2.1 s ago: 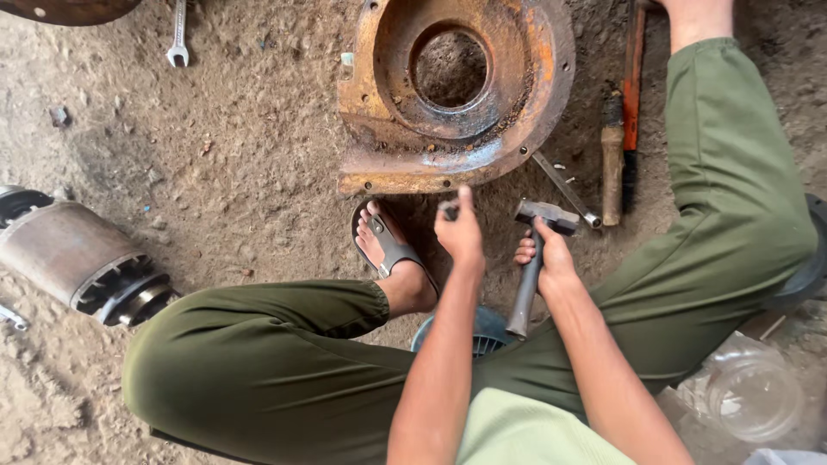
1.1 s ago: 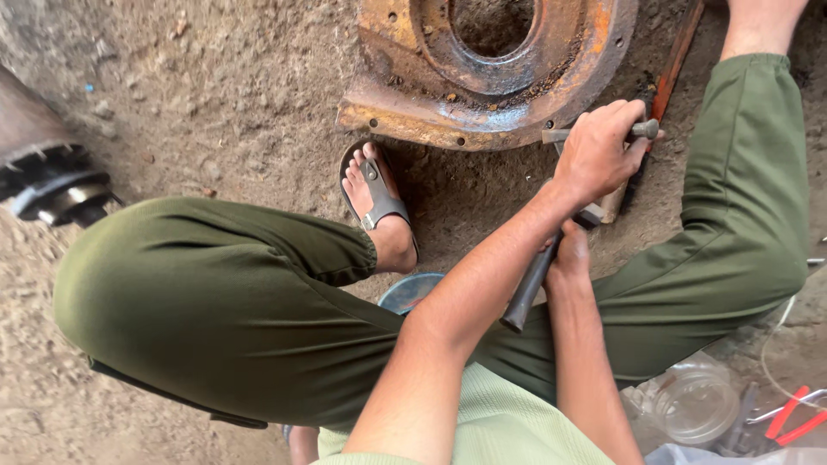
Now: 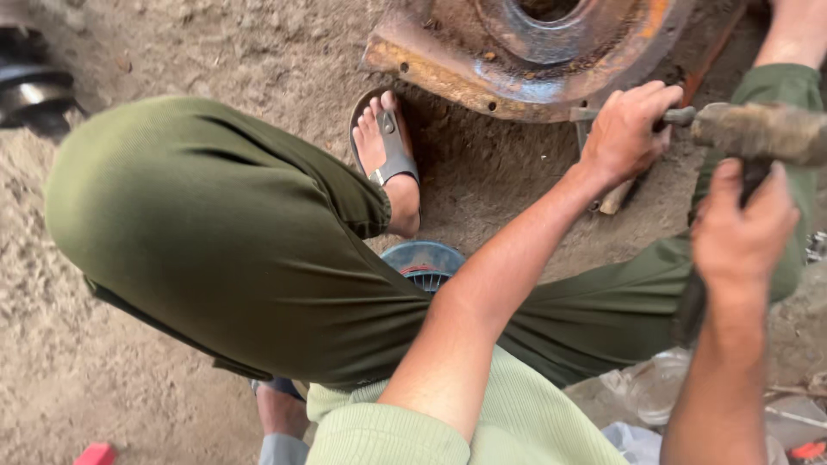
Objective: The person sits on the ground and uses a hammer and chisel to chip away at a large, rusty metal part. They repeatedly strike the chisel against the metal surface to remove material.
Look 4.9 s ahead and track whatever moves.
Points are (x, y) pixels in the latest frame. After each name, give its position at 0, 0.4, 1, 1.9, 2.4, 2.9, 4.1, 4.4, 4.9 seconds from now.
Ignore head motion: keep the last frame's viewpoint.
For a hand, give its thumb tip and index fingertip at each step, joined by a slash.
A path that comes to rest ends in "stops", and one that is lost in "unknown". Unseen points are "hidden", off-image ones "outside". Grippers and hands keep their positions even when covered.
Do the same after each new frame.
small sledgehammer with dark handle: (747, 187) (794, 240) (771, 212) (715, 187) (711, 183) (714, 183) (713, 203) (746, 205) (713, 193)
steel chisel: (633, 116) (631, 135) (638, 124) (624, 119) (623, 116) (619, 118) (606, 118) (609, 125) (604, 117)
left hand: (666, 126)/(675, 100) (661, 155)/(669, 135) (666, 140)/(674, 117) (662, 134)/(669, 103) (653, 120)/(664, 85) (642, 125)/(648, 100) (627, 127)/(639, 108) (630, 132)/(640, 117) (622, 125)/(633, 102)
right hand: (740, 163)/(726, 195) outside/(791, 228) (748, 188)/(747, 186) (692, 146)/(714, 155) (699, 168)/(717, 168) (698, 166)/(714, 174) (706, 178)/(692, 187) (733, 174)/(718, 190) (694, 171)/(686, 185)

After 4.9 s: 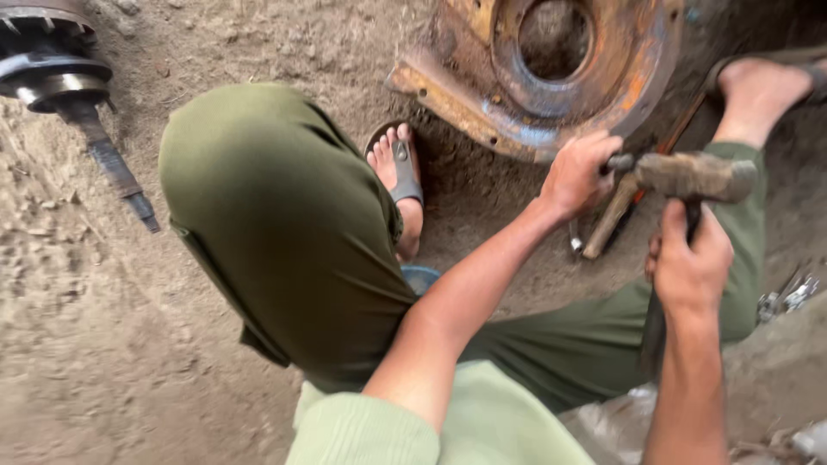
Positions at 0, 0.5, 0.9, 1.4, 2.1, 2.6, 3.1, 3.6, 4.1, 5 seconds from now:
small sledgehammer with dark handle: (687, 226) (657, 212) (690, 223) (679, 217) (694, 231) (672, 226) (661, 213) (661, 212) (676, 230) (683, 226)
steel chisel: (589, 160) (578, 162) (589, 165) (590, 165) (593, 160) (591, 157) (587, 142) (581, 155) (580, 157) (591, 164)
left hand: (605, 168)/(614, 149) (605, 169)/(615, 143) (609, 168)/(616, 154) (613, 174)/(615, 161) (608, 170)/(614, 153) (606, 158)/(610, 152) (605, 143)/(616, 124) (602, 161)/(604, 145) (595, 168)/(601, 140) (610, 177)/(613, 148)
right hand: (671, 206)/(663, 219) (653, 202)/(655, 212) (677, 201)/(664, 214) (670, 202)/(660, 224) (676, 205)/(671, 213) (662, 204)/(649, 214) (660, 198)/(647, 216) (646, 194)/(636, 202) (661, 202)/(654, 208) (671, 204)/(659, 222)

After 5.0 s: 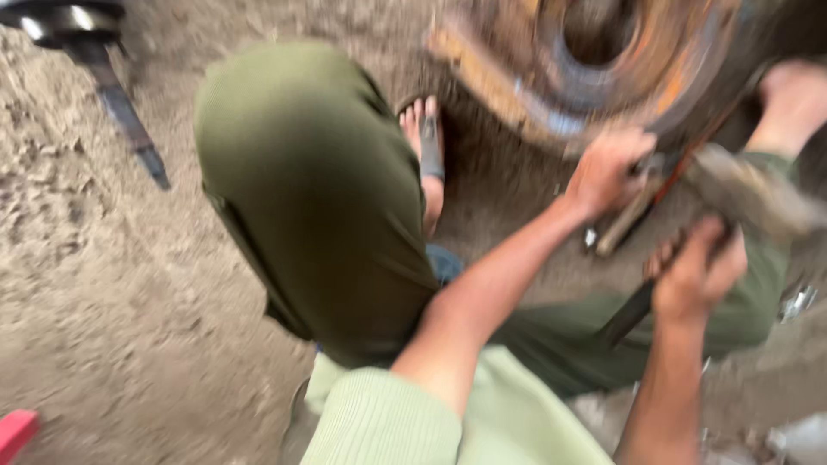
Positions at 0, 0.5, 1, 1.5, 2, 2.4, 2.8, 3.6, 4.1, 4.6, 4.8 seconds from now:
small sledgehammer with dark handle: (717, 236) (733, 234) (704, 231) (708, 233) (710, 236) (681, 212) (670, 219) (721, 236) (705, 228) (686, 212) (677, 210)
steel chisel: (620, 160) (633, 158) (616, 159) (613, 159) (608, 157) (600, 155) stops
left hand: (639, 176)/(648, 145) (651, 174)/(662, 140) (638, 166)/(643, 153) (634, 172)/(644, 140) (624, 171)/(638, 144) (626, 158)/(640, 136) (630, 155)/(647, 128) (623, 158)/(640, 128) (619, 163)/(635, 140) (627, 163)/(640, 141) (629, 161)/(636, 136)
right hand: (709, 213)/(691, 229) (735, 207)/(718, 222) (700, 200)/(683, 215) (718, 208)/(690, 219) (707, 209)/(689, 216) (680, 199)/(659, 215) (670, 196)/(650, 215) (706, 210)/(685, 223) (700, 208)/(675, 221) (672, 197)/(656, 211) (680, 192)/(665, 209)

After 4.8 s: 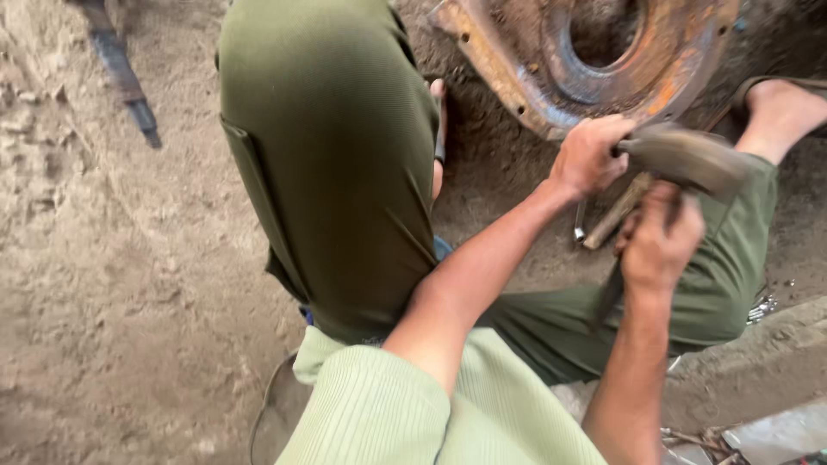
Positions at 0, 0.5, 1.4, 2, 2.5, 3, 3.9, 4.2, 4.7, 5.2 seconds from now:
small sledgehammer with dark handle: (669, 200) (691, 220) (679, 229) (681, 219) (664, 219) (668, 223) (695, 187) (689, 195) (665, 221) (695, 231)
steel chisel: (597, 143) (609, 150) (609, 166) (604, 159) (592, 154) (591, 153) (594, 138) (597, 145) (602, 160) (603, 154)
left hand: (624, 155)/(634, 130) (627, 159)/(637, 141) (640, 187)/(645, 171) (626, 174)/(641, 148) (615, 171)/(627, 148) (609, 163)/(611, 149) (619, 146)/(634, 122) (627, 155)/(639, 133) (627, 166)/(637, 151) (616, 165)/(631, 144)
right hand: (675, 183)/(658, 200) (686, 192)/(664, 205) (687, 214)/(670, 235) (671, 205)/(654, 218) (666, 206)/(647, 222) (669, 204)/(648, 218) (689, 171)/(668, 195) (689, 171)/(671, 196) (679, 204)/(655, 220) (698, 213)/(671, 220)

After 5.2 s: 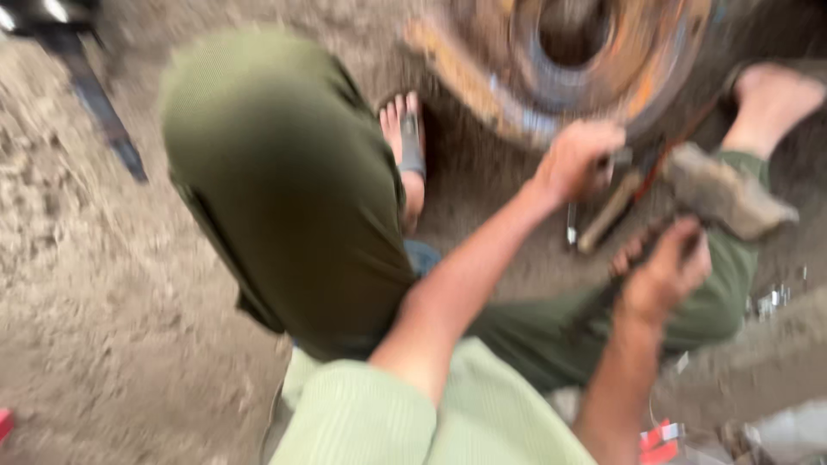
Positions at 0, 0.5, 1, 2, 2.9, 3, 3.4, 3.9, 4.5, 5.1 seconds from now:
small sledgehammer with dark handle: (687, 230) (650, 226) (649, 207) (675, 233) (677, 227) (637, 215) (639, 217) (636, 204) (641, 194) (661, 237)
steel chisel: (589, 155) (576, 155) (572, 150) (581, 153) (576, 151) (572, 152) (566, 129) (564, 137) (562, 138) (581, 162)
left hand: (604, 165)/(617, 143) (595, 166)/(601, 151) (596, 158)/(604, 139) (599, 162)/(610, 142) (596, 163)/(605, 150) (592, 163)/(594, 150) (586, 135)/(592, 125) (590, 149)/(594, 129) (587, 149)/(593, 128) (603, 165)/(605, 156)
right hand: (688, 212)/(663, 219) (657, 212)/(629, 218) (653, 194)/(632, 207) (690, 226)/(647, 224) (680, 216)/(645, 221) (654, 208)/(628, 224) (652, 206)/(625, 214) (646, 190)/(622, 208) (648, 184)/(629, 197) (697, 229)/(642, 238)

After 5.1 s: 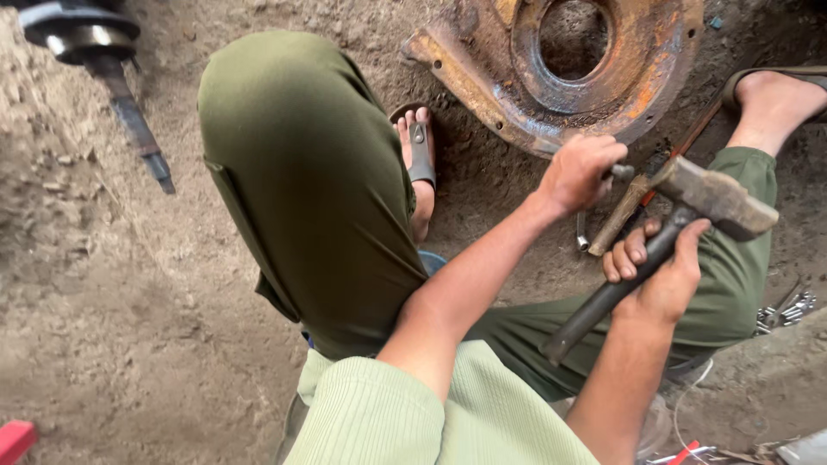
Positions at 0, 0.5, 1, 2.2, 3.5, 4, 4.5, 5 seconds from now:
small sledgehammer with dark handle: (672, 235) (661, 247) (665, 203) (644, 219) (616, 212) (630, 215) (663, 257) (665, 222)
steel chisel: (589, 167) (581, 150) (576, 148) (564, 151) (554, 156) (556, 149) (577, 168) (569, 156)
left hand: (611, 169)/(612, 160) (599, 157)/(601, 147) (604, 161)/(609, 141) (585, 154)/(588, 144) (586, 165)/(598, 143) (587, 163)/(600, 139) (601, 177)/(604, 169) (593, 172)/(604, 150)
right hand: (708, 226)/(653, 237) (690, 246)/(641, 246) (652, 183)/(638, 203) (642, 200)/(621, 215) (645, 212)/(607, 224) (642, 198)/(620, 218) (694, 250)/(650, 257) (656, 202)/(638, 218)

